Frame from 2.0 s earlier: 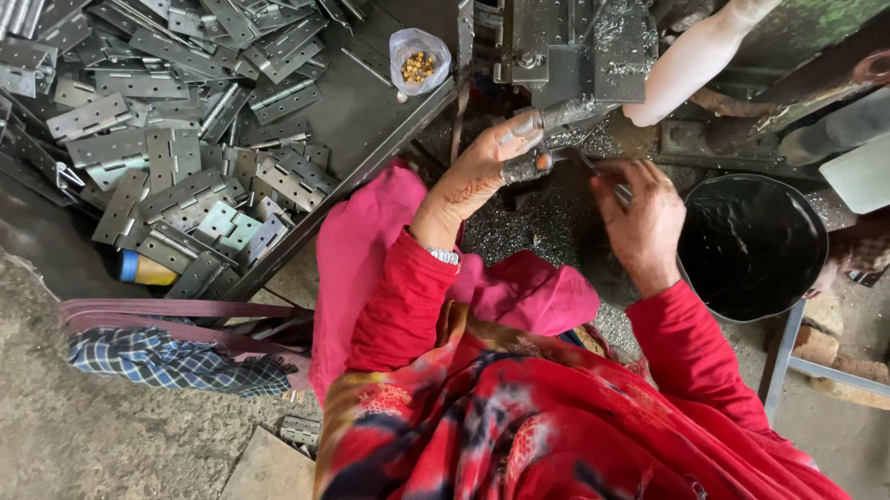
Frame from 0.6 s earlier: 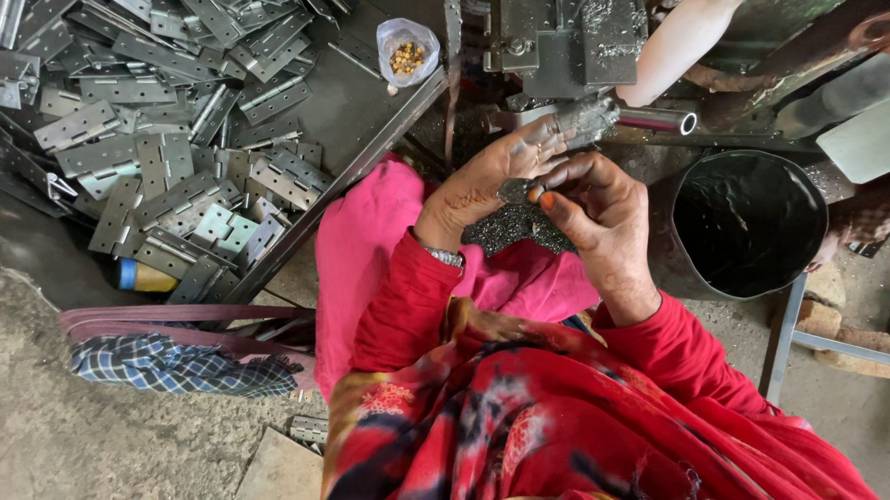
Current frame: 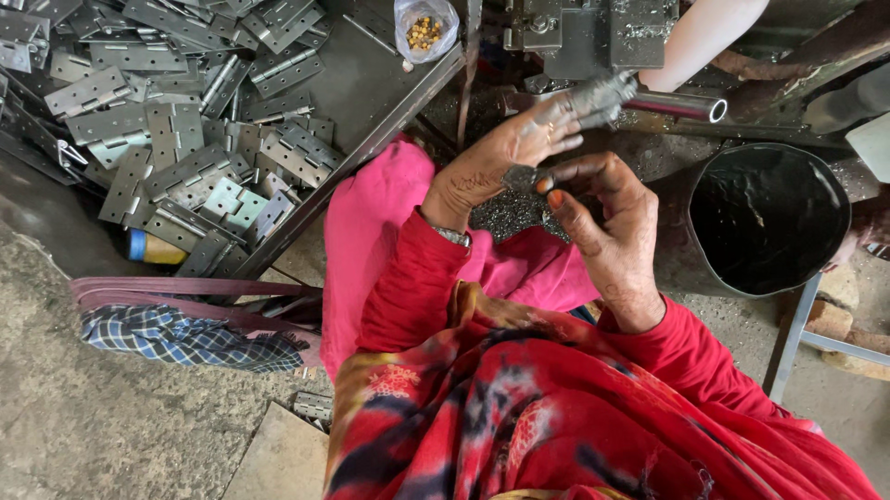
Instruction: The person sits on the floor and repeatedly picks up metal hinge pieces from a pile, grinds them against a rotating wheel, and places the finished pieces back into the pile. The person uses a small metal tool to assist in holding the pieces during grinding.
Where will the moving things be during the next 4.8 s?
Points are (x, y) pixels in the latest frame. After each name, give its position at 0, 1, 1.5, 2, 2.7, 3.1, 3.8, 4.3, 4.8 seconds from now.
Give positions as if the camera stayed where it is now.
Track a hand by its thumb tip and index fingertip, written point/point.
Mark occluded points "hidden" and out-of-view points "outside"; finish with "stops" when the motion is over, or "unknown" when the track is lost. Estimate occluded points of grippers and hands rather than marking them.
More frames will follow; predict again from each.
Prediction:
bent metal lever with tubular handle: (670, 106) (670, 106) (630, 121) (654, 122) (625, 159) (624, 160) (613, 156) (609, 186) (599, 187)
steel butt hinge: (302, 153) (302, 153) (302, 153) (311, 134) (518, 100) (565, 57) (573, 40) (586, 19) (573, 10)
left hand: (540, 187)/(582, 99) (535, 183)/(595, 106) (511, 96)/(487, 60) (327, 127)/(289, 118) (513, 85)/(517, 69) (576, 105)/(573, 80) (585, 98)/(559, 74) (583, 63)/(571, 29) (582, 54)/(567, 29)
right hand: (549, 196)/(559, 182) (546, 185)/(559, 181) (664, 119)/(666, 104) (691, 119)/(680, 108) (644, 173)/(649, 158) (628, 174)/(641, 173) (614, 185)/(635, 167) (589, 208)/(612, 207) (590, 206)/(617, 206)

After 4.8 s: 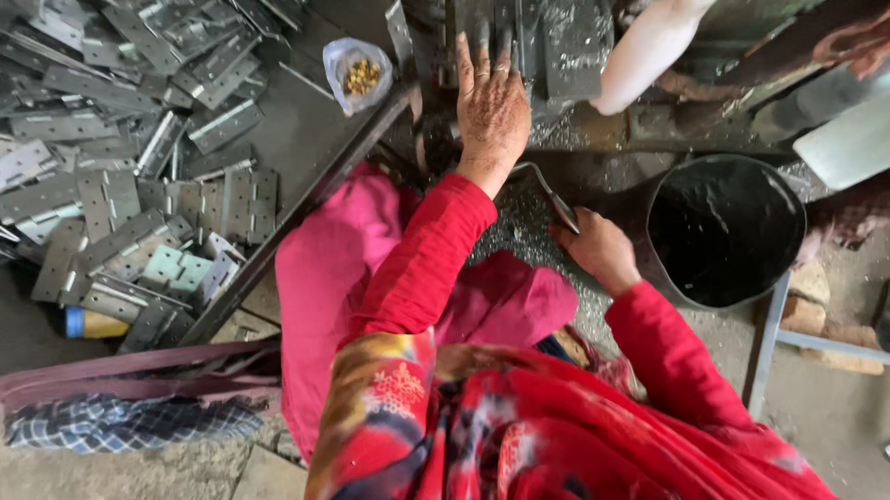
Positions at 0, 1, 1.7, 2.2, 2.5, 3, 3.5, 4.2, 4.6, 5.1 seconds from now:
bent metal lever with tubular handle: (560, 208) (557, 198) (571, 192) (566, 185) (559, 210) (559, 215) (559, 196) (557, 207) (573, 217) (571, 213)
steel butt hinge: (512, 44) (519, 68) (525, 81) (521, 65) (520, 53) (519, 59) (511, 44) (514, 25) hidden hidden
left hand: (524, 86)/(508, 62) (537, 99)/(508, 64) (539, 111)/(521, 78) (543, 95)/(506, 74) (533, 106)/(510, 85) (547, 95)/(509, 60) (550, 89)/(498, 50) (557, 67)/(500, 31) (397, 187)/(392, 192) (247, 197)/(215, 167)
right hand: (553, 228)/(580, 224) (566, 200)/(611, 151) (578, 183)/(619, 135) (568, 190)/(605, 148) (570, 213)/(590, 218) (573, 213)/(586, 215) (574, 193)/(593, 188) (558, 215)/(581, 214) (596, 193)/(632, 149) (597, 190)/(626, 156)

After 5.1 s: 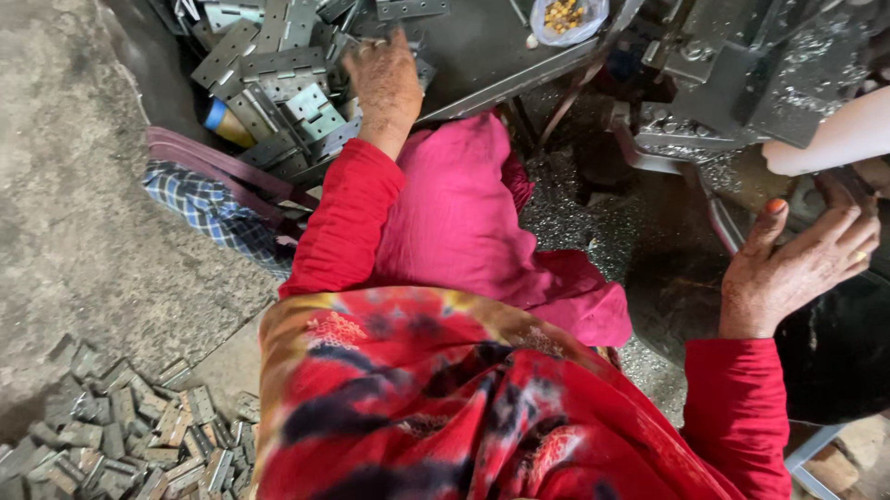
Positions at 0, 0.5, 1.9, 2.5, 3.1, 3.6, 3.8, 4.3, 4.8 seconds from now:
bent metal lever with tubular handle: (725, 225) (725, 219) (720, 223) (693, 224) (671, 237) (690, 227) (701, 227) (678, 239) (748, 227)
steel butt hinge: (406, 69) (454, 51) (717, 79) (723, 76) (734, 58) (747, 44) (754, 48) (755, 33) (732, 115)
left hand: (405, 65)/(395, 20) (447, 65)/(450, 40) (708, 123)/(700, 104) (710, 112)/(702, 95) (711, 107)/(719, 70) (722, 81)/(725, 49) (722, 81)/(715, 55) (754, 62)/(748, 15) (679, 159)/(696, 127)
right hand: (777, 212)/(821, 195) (768, 209)/(813, 200) (753, 203)/(792, 194) (706, 238)/(729, 240) (685, 235)/(692, 248) (700, 230)/(736, 230) (711, 237)/(714, 246) (707, 229)/(699, 241) (807, 205)/(873, 180)

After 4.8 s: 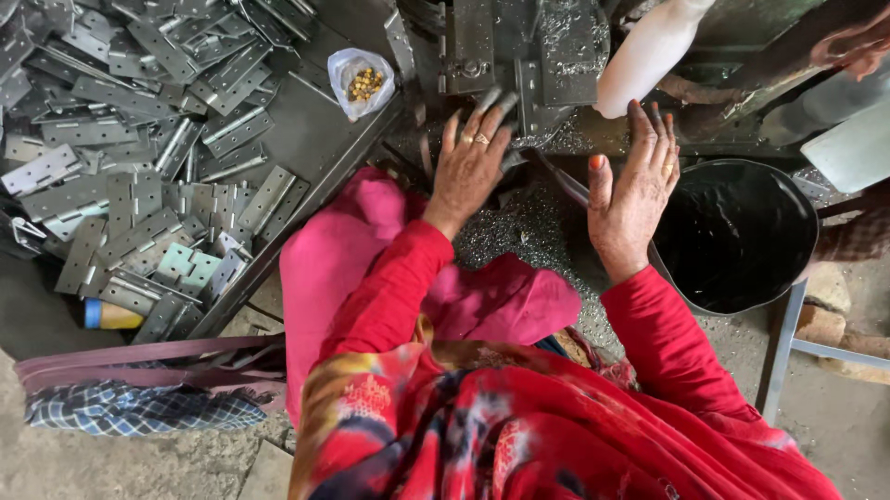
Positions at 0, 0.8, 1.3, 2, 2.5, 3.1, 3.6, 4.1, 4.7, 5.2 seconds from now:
bent metal lever with tubular handle: (573, 187) (569, 180) (560, 205) (562, 195) (552, 210) (559, 201) (564, 186) (567, 181) (555, 194) (559, 201)
steel butt hinge: (527, 97) (513, 53) (520, 39) (514, 36) (510, 25) hidden hidden hidden hidden hidden
steel butt hinge: (274, 204) (274, 204) (274, 204) (274, 204) (274, 204) (274, 204) (332, 119) (508, 68) (513, 43) (511, 52)
left hand: (510, 149)/(506, 119) (519, 112)/(503, 92) (525, 93)/(506, 78) (549, 73)/(496, 55) (551, 68)/(495, 22) (289, 144)/(292, 143) (313, 126)/(316, 104) (510, 124)/(513, 97) (528, 94)/(510, 77) (533, 87)/(506, 60)
right hand: (597, 153)/(639, 108) (584, 150)/(603, 131) (566, 202)/(582, 202) (573, 194)/(582, 187) (562, 194)/(579, 206) (591, 167)/(649, 112) (589, 155)/(631, 113) (584, 147)/(615, 117) (561, 195)/(570, 211) (569, 195)/(580, 202)

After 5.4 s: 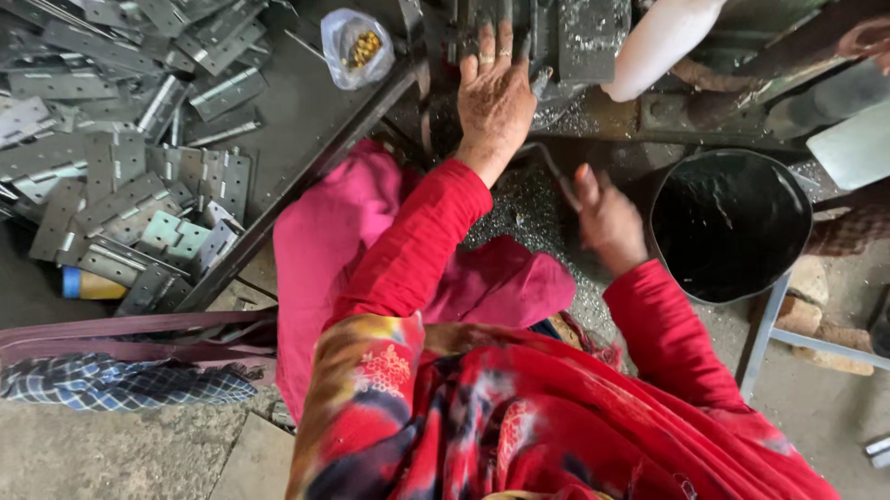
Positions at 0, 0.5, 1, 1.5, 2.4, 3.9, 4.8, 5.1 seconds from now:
bent metal lever with tubular handle: (567, 189) (563, 201) (555, 204) (594, 176) (581, 175) (565, 193) (569, 189) (588, 188)
steel butt hinge: (523, 31) (525, 24) (519, 23) (542, 91) (532, 32) (532, 32) (535, 8) hidden
left hand: (540, 79)/(521, 39) (564, 52)/(519, 12) (566, 52)/(516, 21) (519, 124)/(519, 107) (533, 69)/(519, 46) (557, 90)/(515, 66) (582, 51)/(523, 6) (474, 176)/(460, 171)
right hand: (586, 180)/(586, 193) (571, 195)/(589, 209) (561, 199)/(577, 207) (639, 146)/(704, 93) (610, 143)/(628, 115) (569, 197)/(580, 208) (574, 197)/(582, 210) (612, 170)/(625, 150)

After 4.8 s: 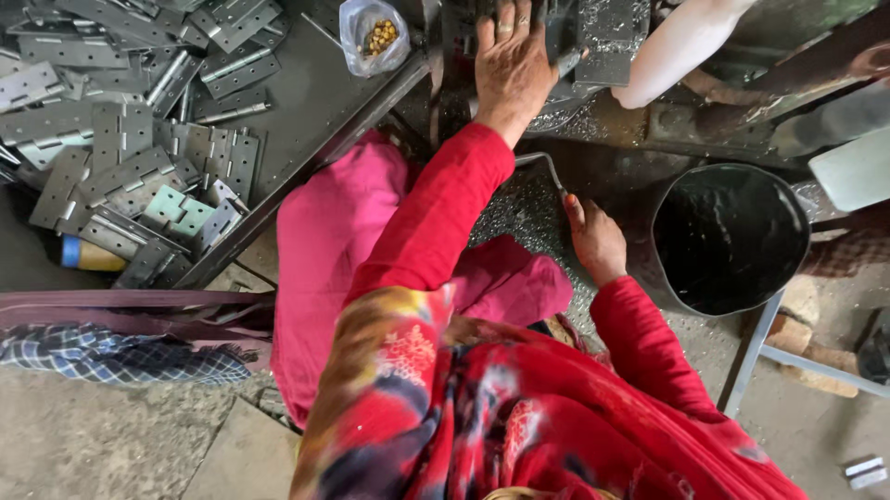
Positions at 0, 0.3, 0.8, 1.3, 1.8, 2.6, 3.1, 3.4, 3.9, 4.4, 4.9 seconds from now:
bent metal lever with tubular handle: (565, 197) (581, 198) (589, 186) (587, 181) (578, 182) (589, 200) (600, 146) stops
steel butt hinge: (234, 107) (234, 107) (228, 120) (311, 115) (577, 119) (584, 130) (503, 145) (438, 121) hidden hidden hidden
left hand: (585, 62)/(529, 16) (474, 179)/(459, 174) (250, 132)/(233, 97) (297, 118)/(295, 90) (580, 130)/(581, 85) (560, 128)/(564, 126) (479, 120)/(488, 129) (441, 114)/(447, 103) (262, 97)/(214, 70) (327, 51)/(331, 47) (312, 124)/(311, 92)
right hand: (570, 205)/(577, 219) (609, 179)/(623, 161) (608, 163)/(627, 133) (602, 149)/(612, 131) (565, 164)/(600, 113) (584, 163)/(601, 120) (523, 150)/(533, 109) (576, 155)/(587, 133) (651, 126)/(636, 105) (643, 121)/(629, 100) (634, 132)/(621, 111)

